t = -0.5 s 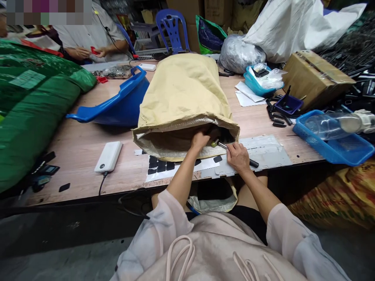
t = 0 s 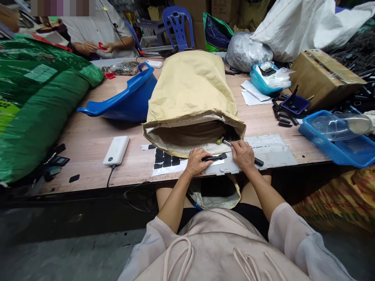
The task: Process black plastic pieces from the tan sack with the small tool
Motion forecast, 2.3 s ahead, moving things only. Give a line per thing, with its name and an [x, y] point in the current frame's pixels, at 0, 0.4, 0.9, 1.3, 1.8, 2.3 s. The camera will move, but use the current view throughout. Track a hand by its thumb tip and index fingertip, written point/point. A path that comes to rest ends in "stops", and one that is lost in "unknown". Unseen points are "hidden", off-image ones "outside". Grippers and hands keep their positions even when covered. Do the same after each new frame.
small hammer with yellow head and black handle: [241, 152] [237, 153] [231, 171] [235, 172] [241, 149] [242, 149]
long black plastic piece: [212, 158] [214, 158] [212, 158] [213, 158] [213, 159] [224, 181]
left hand: [212, 161]/[212, 157] [213, 161]/[212, 156] [212, 160]/[212, 157] [212, 160]/[213, 155] [212, 161]/[211, 157] [220, 182]/[221, 177]
right hand: [233, 147]/[231, 144] [233, 149]/[229, 143] [226, 169]/[218, 160] [231, 168]/[224, 159] [234, 146]/[229, 142] [233, 146]/[230, 143]

